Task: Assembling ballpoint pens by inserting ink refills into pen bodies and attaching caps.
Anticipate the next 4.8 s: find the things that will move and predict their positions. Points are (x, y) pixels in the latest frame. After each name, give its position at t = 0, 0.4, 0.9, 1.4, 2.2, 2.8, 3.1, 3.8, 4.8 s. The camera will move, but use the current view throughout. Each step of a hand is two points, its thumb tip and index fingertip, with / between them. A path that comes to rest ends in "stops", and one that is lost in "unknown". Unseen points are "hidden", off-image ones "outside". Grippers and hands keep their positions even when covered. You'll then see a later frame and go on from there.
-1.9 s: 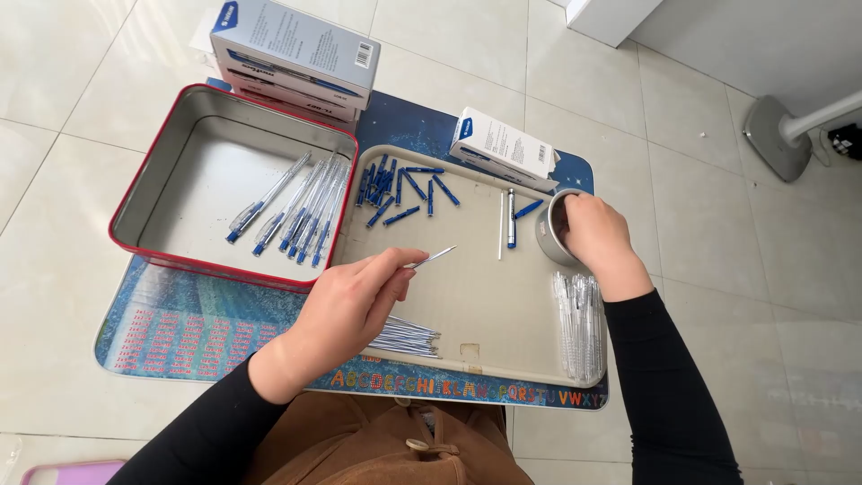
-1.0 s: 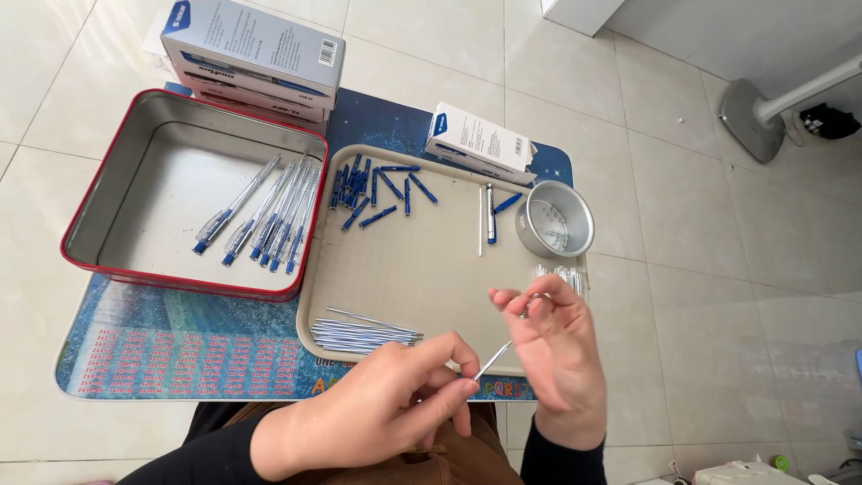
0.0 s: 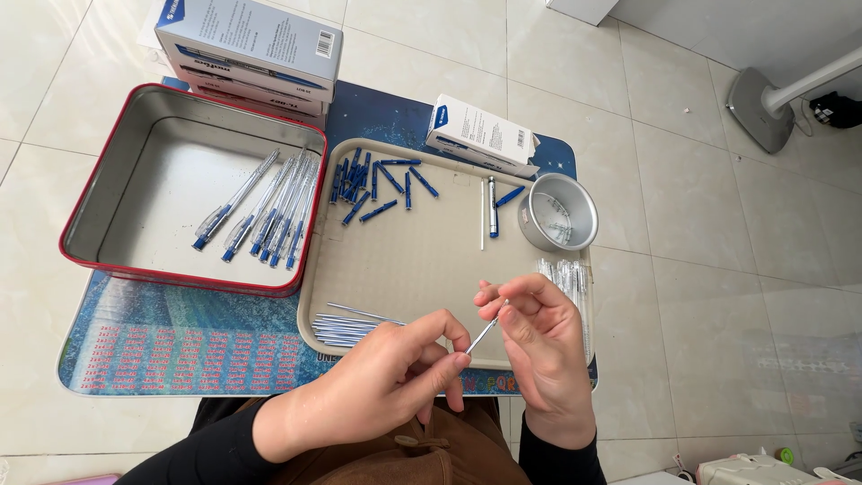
thin ink refill: (478, 339) (470, 335) (466, 338) (467, 341) (461, 339) (453, 332) (412, 300) (409, 288) hidden
small metal spring: (498, 314) (480, 326) (475, 329) (477, 332) (471, 330) (465, 322) (433, 299) hidden hidden
clear pen barrel: hidden hidden hidden hidden (552, 300) (521, 317) (471, 297) (455, 299) (486, 284)
left hand: (458, 369)/(457, 363) (455, 361)/(455, 355) (454, 360)/(454, 360) (457, 364)/(454, 364) (449, 363)/(449, 360) (439, 354)/(440, 355) (393, 313)/(395, 306) (390, 286)/(388, 283) (352, 221)/(363, 208)
right hand: (499, 315)/(501, 294) (512, 335)/(511, 301) (553, 298)/(571, 307) (549, 297)/(564, 308) (531, 295)/(545, 293) (522, 333)/(507, 293) (472, 306)/(468, 279) (457, 309)/(449, 279) (478, 288)/(487, 279)

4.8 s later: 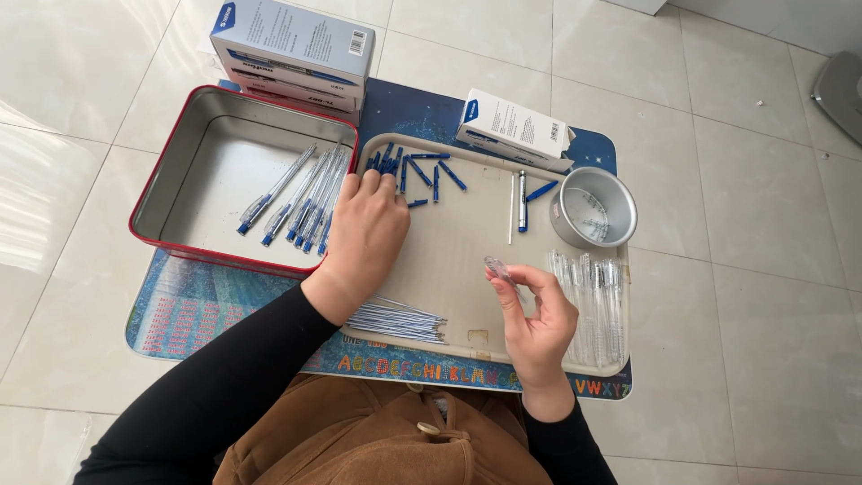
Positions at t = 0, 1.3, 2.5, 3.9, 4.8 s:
clear pen barrel: (502, 273) (477, 282) (483, 278) (472, 284) (281, 194)
blue pen clicker cap: hidden (446, 266) (458, 262) (449, 275) (263, 209)
left hand: (379, 213)/(389, 201) (429, 255)/(431, 260) (432, 254)/(442, 253) (443, 283)/(454, 260) (268, 215)/(254, 210)
right hand: (494, 278)/(503, 269) (463, 279)/(464, 263) (472, 277)/(480, 262) (461, 284)/(469, 270) (492, 280)/(516, 249)

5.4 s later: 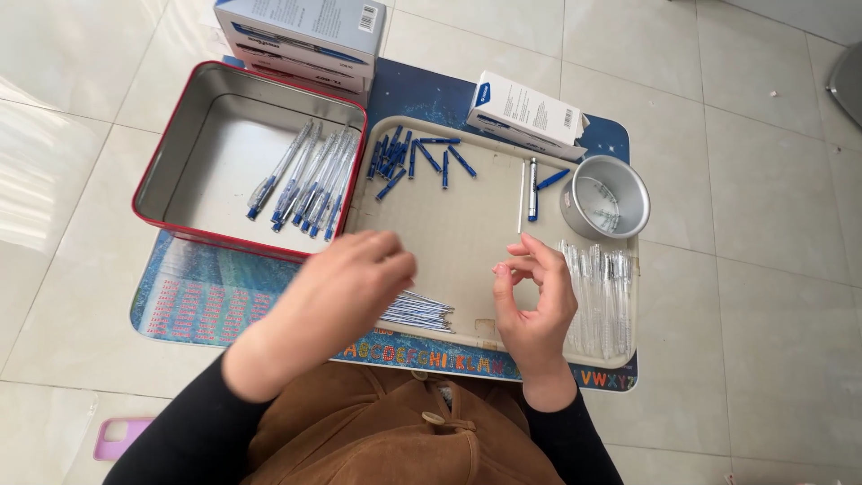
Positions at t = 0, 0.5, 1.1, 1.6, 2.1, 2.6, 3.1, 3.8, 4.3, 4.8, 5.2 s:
thin ink refill: hidden hidden (415, 212) (416, 212) (418, 214) (422, 218) (507, 298) (505, 291) (502, 288) (502, 310) (490, 303)
small metal spring: hidden hidden hidden hidden hidden hidden (554, 283) (552, 275) (545, 274) (516, 303) (505, 295)
left hand: (400, 272)/(408, 276) (412, 281)/(407, 278) (394, 225)/(394, 228) (393, 227)/(398, 229) (394, 229)/(399, 231) (398, 233)/(403, 233) (469, 313)/(506, 305) (467, 309)/(500, 298) (465, 308)/(499, 297) (477, 329)/(491, 325) (467, 323)/(482, 319)
right hand: (504, 265)/(523, 234) (505, 267)/(519, 237) (610, 214)/(602, 216) (594, 220)/(598, 204) (606, 202)/(592, 192) (596, 200)/(590, 189) (559, 283)/(559, 276) (559, 277)/(554, 273) (551, 277)/(551, 272) (511, 321)/(509, 303) (581, 288)/(594, 291)

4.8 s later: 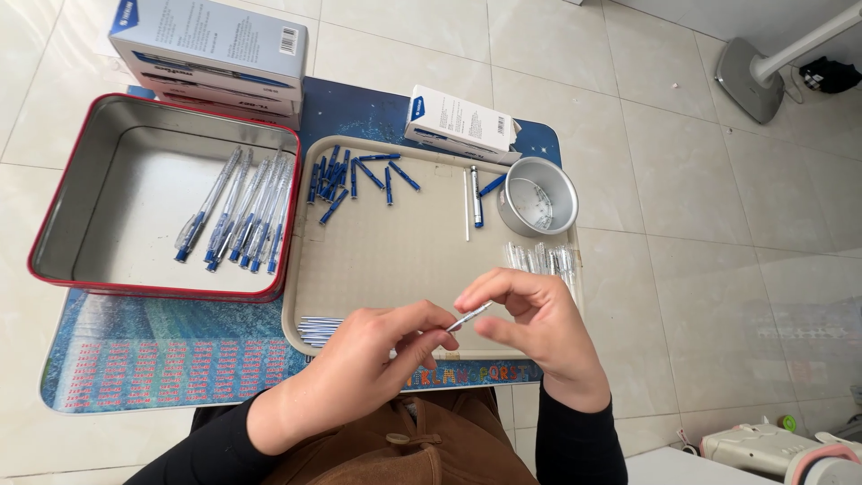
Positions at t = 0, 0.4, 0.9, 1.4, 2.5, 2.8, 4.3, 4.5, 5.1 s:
thin ink refill: (461, 322) (449, 316) (450, 321) (447, 326) (401, 276) (396, 278) hidden hidden hidden
small metal spring: (474, 313) (463, 306) (463, 311) (462, 316) (416, 279) (415, 281) hidden hidden hidden
clear pen barrel: hidden hidden hidden (529, 285) (458, 291) (450, 293) (449, 266) (446, 267) (502, 251)
blue pen clicker cap: hidden hidden hidden hidden hidden hidden (401, 240) (399, 251) (453, 257)
left hand: (438, 344)/(452, 338) (429, 339)/(442, 333) (428, 344)/(439, 338) (427, 348)/(437, 342) (361, 283)/(380, 269) (364, 285)/(380, 266) (384, 256)/(374, 253) (377, 273)/(373, 272) (433, 296)/(453, 270)
right hand: (471, 332)/(467, 314) (534, 285)/(546, 286) (510, 280)/(524, 283) (522, 273)/(526, 279) (462, 302)/(457, 286) (456, 301)/(451, 287) (463, 272)/(440, 247) (458, 274)/(436, 249) (503, 262)/(494, 239)

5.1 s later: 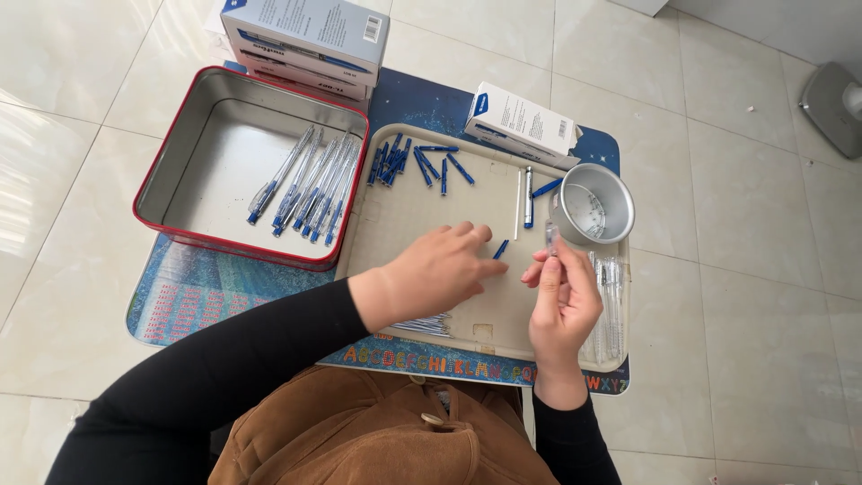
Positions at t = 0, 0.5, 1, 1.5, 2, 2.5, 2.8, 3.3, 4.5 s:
clear pen barrel: (552, 248) (536, 250) (527, 248) (510, 253) (490, 265) (486, 264) (475, 276) (481, 279) (289, 170)
blue pen clicker cap: (500, 251) (423, 222) (436, 220) (455, 217) (466, 228) (461, 227) (468, 249) (483, 245) hidden
left hand: (476, 285)/(498, 263) (442, 259)/(450, 253) (429, 244)/(443, 237) (459, 229)/(468, 204) (457, 215)/(453, 205) (461, 220)/(459, 199) (466, 225)/(471, 217) (474, 241)/(481, 216) (256, 198)/(267, 186)
right hand: (552, 258)/(545, 235) (537, 257)/(530, 236) (529, 257)/(523, 235) (514, 258)/(502, 236) (496, 270)/(480, 253) (492, 268)/(476, 253) (477, 269)/(460, 255) (489, 264)/(467, 259) (550, 279)/(537, 269)

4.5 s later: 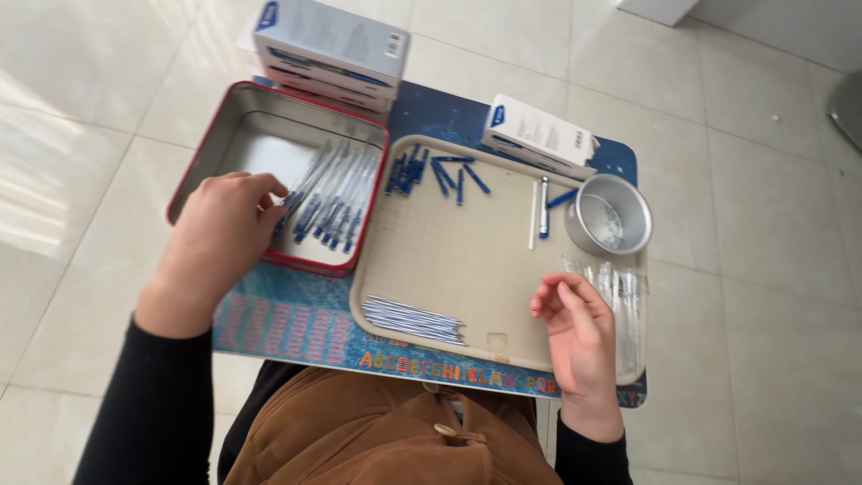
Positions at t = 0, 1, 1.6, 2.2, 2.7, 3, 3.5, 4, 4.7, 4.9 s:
clear pen barrel: (302, 185) (274, 177) stops
thin ink refill: hidden hidden hidden (447, 277) (516, 323) (544, 334) (543, 330) (539, 327) (517, 315) (517, 315)
small metal spring: hidden hidden hidden hidden (608, 258) (587, 303) (585, 305) (573, 304) (535, 301) (535, 303)
left hand: (270, 212)/(280, 200) (409, 308)/(408, 299) (405, 293)/(406, 292) (415, 276)/(416, 285) (469, 337)/(508, 312) (499, 360)/(526, 351) (494, 360)/(522, 349) (494, 356)/(520, 347) (485, 341)/(505, 331) (482, 340)/(505, 329)
right hand: (560, 292)/(547, 281) (623, 300)/(609, 288) (675, 236)/(661, 233) (607, 222)/(613, 216) (617, 246)/(617, 246) (588, 303)/(590, 301) (585, 308)/(586, 305) (571, 309)/(574, 305) (569, 292)/(577, 293) (557, 285)/(567, 293)

